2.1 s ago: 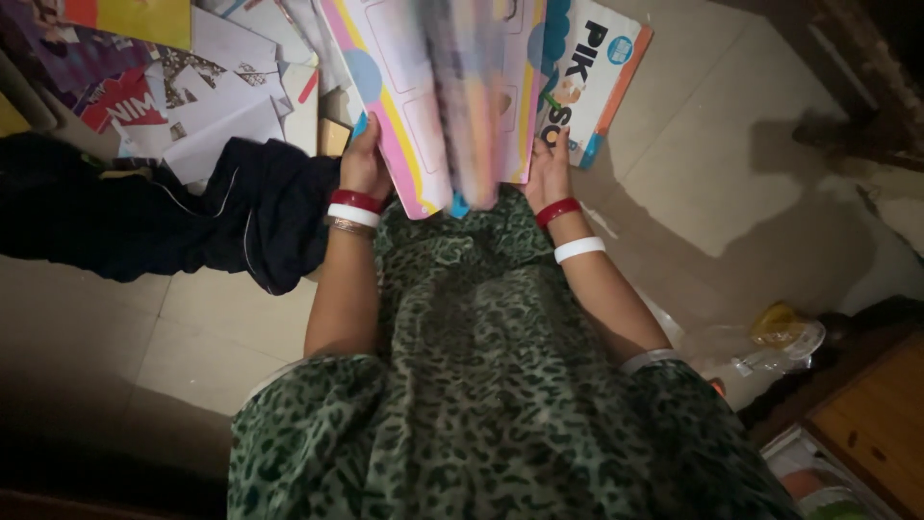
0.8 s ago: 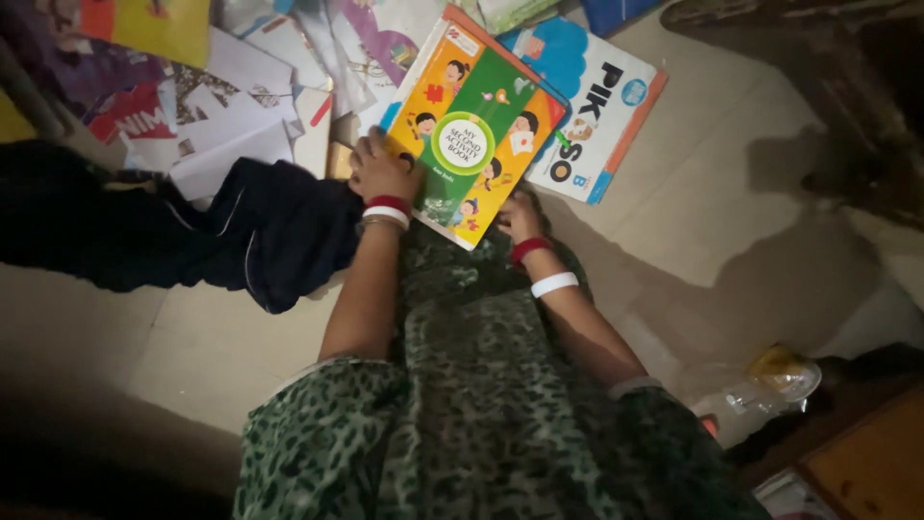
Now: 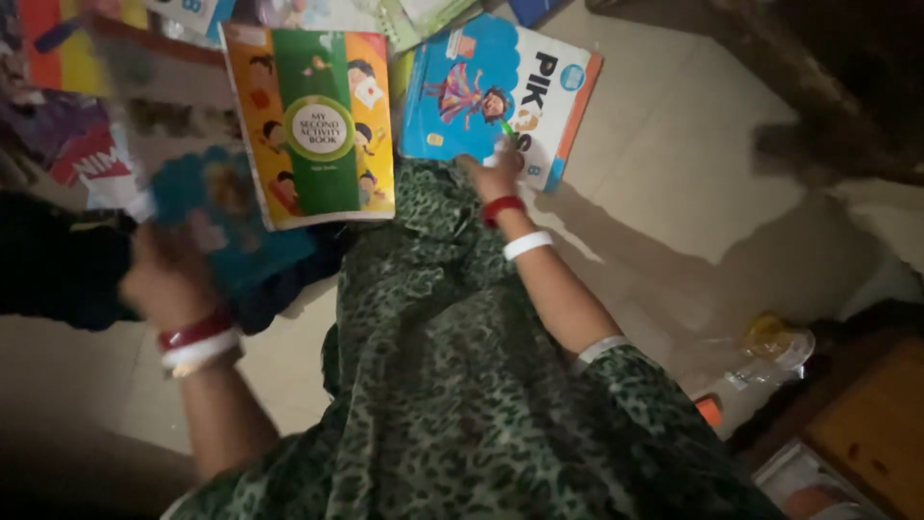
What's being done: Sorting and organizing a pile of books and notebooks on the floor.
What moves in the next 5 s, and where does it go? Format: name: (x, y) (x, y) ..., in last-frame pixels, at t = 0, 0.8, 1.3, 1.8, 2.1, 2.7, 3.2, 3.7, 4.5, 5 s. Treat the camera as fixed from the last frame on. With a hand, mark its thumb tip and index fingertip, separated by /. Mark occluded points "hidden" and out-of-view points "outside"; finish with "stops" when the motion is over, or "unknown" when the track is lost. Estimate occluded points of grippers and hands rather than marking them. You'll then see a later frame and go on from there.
yellow and green activity book: (313, 127) (313, 127) (313, 127) (313, 127) (313, 127) (313, 127) (313, 127) (300, 114) (419, 190) (419, 190)
Pikaso book with balloon girl: (195, 159) (273, 161) (452, 213) (467, 182) (484, 156) (494, 147) (485, 153) (481, 165) (453, 171) (561, 200)
Pikaso book with dancing girl: (498, 101) (533, 148) (671, 248) hidden hidden hidden hidden hidden hidden hidden
Pikaso maths book with jumping boy: hidden hidden hidden hidden hidden hidden hidden outside (184, 9) (379, 89)
left hand: (179, 226)/(169, 231) (204, 275)/(194, 256) (252, 289)/(264, 274) (389, 218)/(382, 215) (401, 220)/(353, 183) (413, 151)/(409, 125) (402, 146)/(400, 134) (364, 135)/(369, 126) (257, 78)/(258, 81) (499, 134)/(486, 125)
right hand: (460, 158)/(489, 137) (594, 202)/(607, 180) (678, 182)/(666, 137) (556, 164)/(517, 162) (539, 185)/(541, 154) (544, 144)/(535, 133) (549, 181)/(537, 148) (533, 190)/(524, 160) (502, 195)/(496, 172) (576, 217)/(564, 207)

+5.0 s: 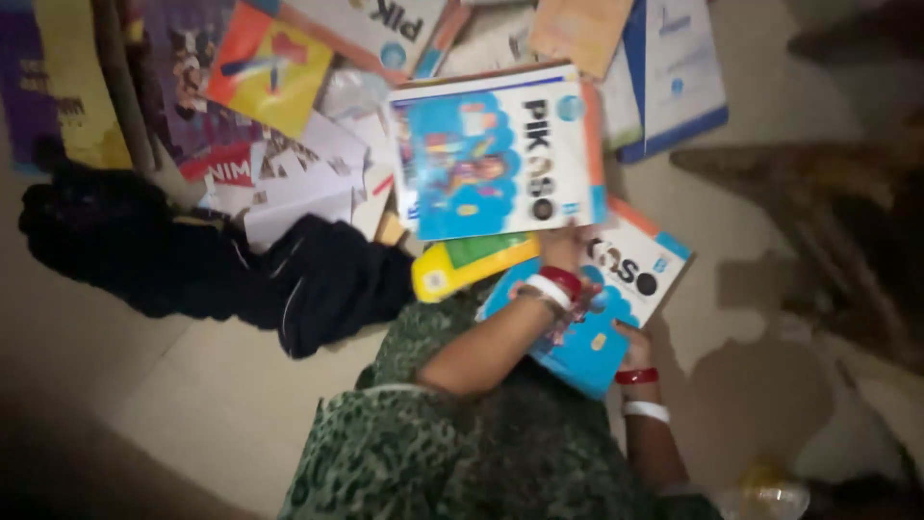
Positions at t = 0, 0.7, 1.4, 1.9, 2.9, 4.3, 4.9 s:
Pikaso book with balloon girl: (606, 300) (648, 356) (601, 297) (551, 233) hidden hidden hidden
Pikaso maths book with jumping boy: (498, 156) (558, 154) (602, 159) (554, 118) (583, 223) (609, 198) (780, 210)
DOMS drawing book with coral reef cover: (403, 166) (718, 46) stops
left hand: (573, 227)/(564, 216) (490, 176)/(458, 111) (512, 184)/(500, 162) (439, 144)/(436, 126) (504, 227)/(486, 197) (520, 177)/(507, 156) (600, 244)/(610, 177)
right hand: (615, 320)/(604, 307) (660, 394)/(666, 386) (627, 337)/(629, 311) (571, 263)/(574, 254) (585, 263)/(584, 252) (602, 248)/(604, 229) (756, 275)/(761, 232)

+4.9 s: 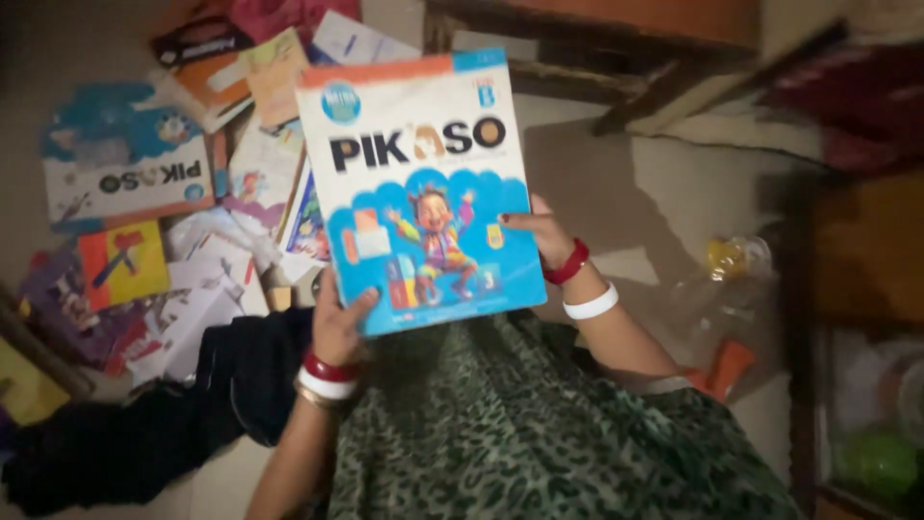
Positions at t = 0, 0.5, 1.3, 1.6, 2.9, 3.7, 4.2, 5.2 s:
Pikaso maths book with jumping boy: (422, 191) outside outside outside hidden hidden hidden hidden
DOMS drawing book with coral reef cover: (305, 214) (305, 214) (305, 214) (305, 214) (305, 214) (390, 172) (398, 167) (423, 171)
Royalmate drawing book with tree cover and red back: hidden hidden hidden hidden hidden hidden (469, 159) (391, 175)
left hand: (379, 290)/(356, 245) outside outside outside outside (364, 220)/(321, 204) (365, 237)/(353, 234) (341, 192)/(324, 178)
right hand: (507, 221)/(488, 194) outside outside outside outside (466, 220)/(466, 214) (453, 196)/(448, 187) (465, 179)/(458, 165)

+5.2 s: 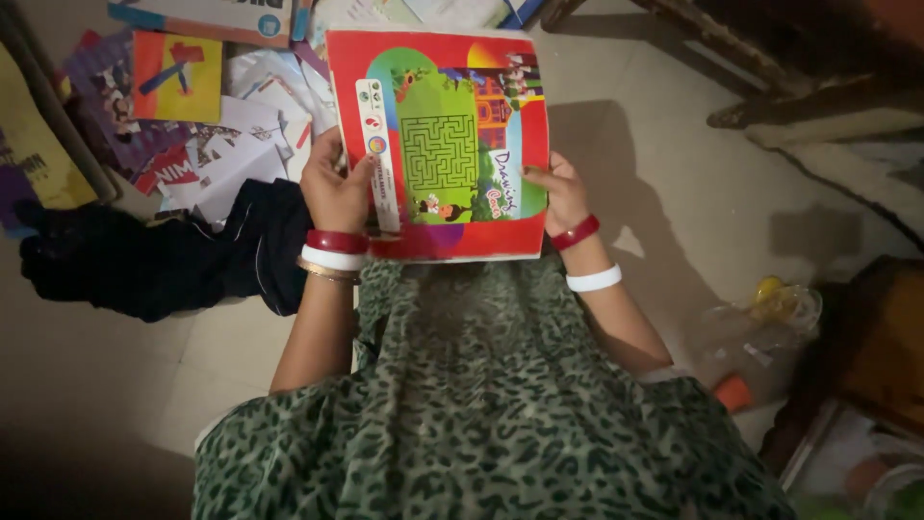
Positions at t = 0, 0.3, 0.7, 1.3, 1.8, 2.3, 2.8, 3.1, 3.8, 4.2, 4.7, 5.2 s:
DOMS drawing book with coral reef cover: (482, 154) (492, 161) (488, 154) (503, 65) (531, 114) (551, 154) (534, 118) (551, 255) (519, 64) (559, 81) (616, 105) (680, 133)
Royalmate drawing book with tree cover and red back: (440, 144) (284, 102) (272, 122) (505, 203) (272, 108) (502, 240) (476, 202) (465, 171) (469, 173) (467, 182) (484, 145) (265, 73)
left hand: (373, 154)/(356, 129) (204, 155)/(209, 118) (257, 148)/(248, 141) (395, 220)/(412, 197) (215, 168)/(209, 179) (426, 213)/(428, 203) (374, 198)/(370, 204) (356, 168)/(363, 176) (383, 163)/(375, 145) (378, 145)/(388, 148) (406, 166)/(410, 147) (218, 137)/(204, 106)
right hand: (526, 172)/(523, 150) (540, 156)/(537, 147) (563, 152)/(534, 142) (563, 168)/(543, 139) (581, 155)/(566, 112) (521, 127)/(520, 134) (634, 94)/(616, 78) (575, 177)/(557, 149) (538, 188)/(535, 149) (542, 192)/(531, 167) (608, 172)/(575, 149) (725, 179)/(730, 135)

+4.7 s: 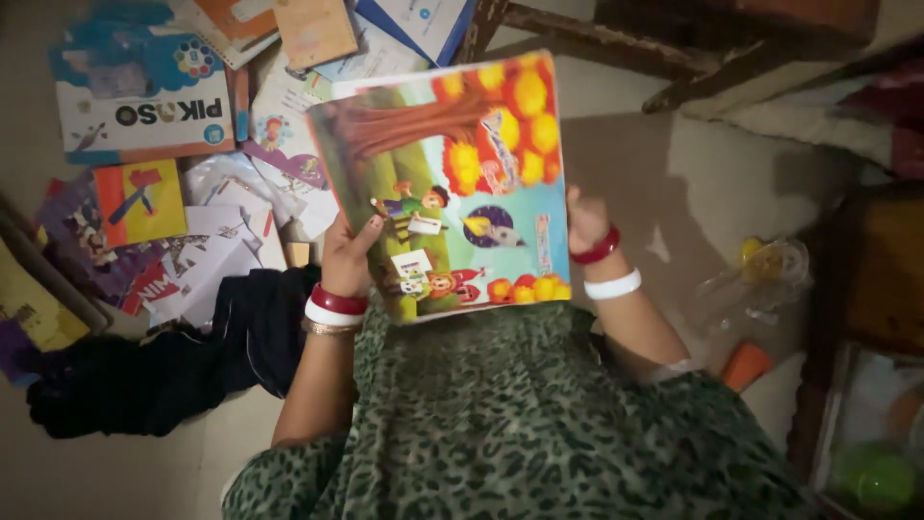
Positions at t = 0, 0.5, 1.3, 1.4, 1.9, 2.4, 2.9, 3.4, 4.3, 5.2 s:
DOMS drawing book with coral reef cover: (553, 129) (614, 141) (463, 172) (466, 179) (479, 165) (448, 164) (474, 218) (470, 184) (423, 84) outside
Royalmate drawing book with tree cover and red back: (448, 188) (240, 167) (356, 123) (359, 132) (379, 136) (443, 151) (505, 166) (566, 180) (539, 149) (686, 19)
left hand: (381, 221)/(381, 203) (205, 232)/(189, 206) (384, 179)/(378, 165) (360, 174)/(386, 168) (424, 204)/(413, 167) (401, 176)/(389, 170) (398, 203)/(403, 198) (411, 197)/(408, 165) (409, 221)/(410, 195) (555, 35)/(564, 20)
right hand: (564, 188)/(531, 173) (666, 172)/(660, 133) (527, 200)/(514, 205) (531, 197)/(519, 201) (562, 177)/(543, 151) (497, 165)/(498, 146) (504, 188)/(502, 172) (540, 197)/(525, 162) (590, 60)/(586, 61) outside

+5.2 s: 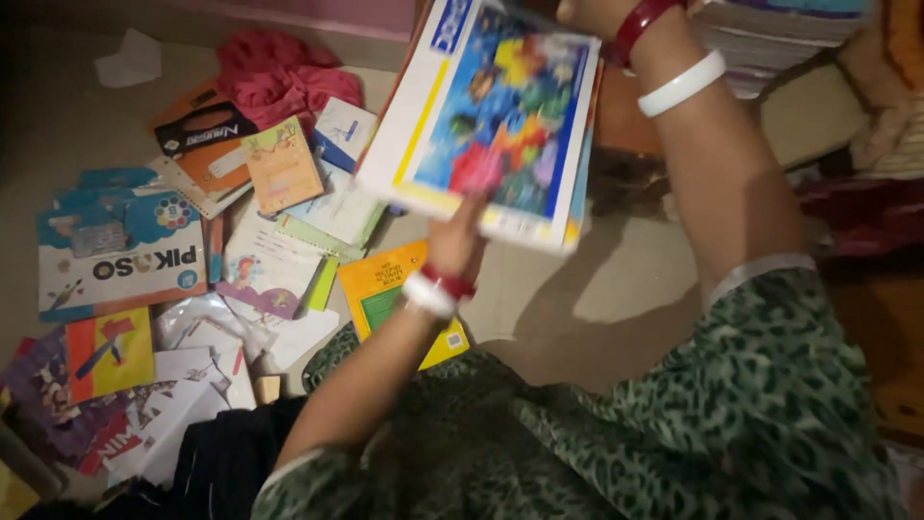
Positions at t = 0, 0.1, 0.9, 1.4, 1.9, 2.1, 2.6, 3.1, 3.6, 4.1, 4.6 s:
yellow and green activity book: (393, 300) (393, 300) (393, 300) (393, 300) (411, 296) (409, 295) (389, 326) (310, 300) (315, 389) (341, 371) (310, 382)
Pikaso maths book with jumping boy: hidden hidden outside (532, 26) (612, 59) hidden hidden hidden hidden hidden hidden
DOMS drawing book with coral reef cover: (484, 116) (502, 80) (482, 61) (484, 76) hidden hidden hidden hidden hidden hidden hidden
left hand: (483, 202)/(489, 190) (503, 138)/(501, 130) (549, 70)/(542, 59) (530, 153)/(512, 169) (411, 349)/(398, 341) (390, 340)/(365, 334) (369, 347)/(362, 347) (309, 322)/(309, 321) (309, 411)/(307, 400) (323, 438)/(297, 419) (263, 432)/(252, 444)

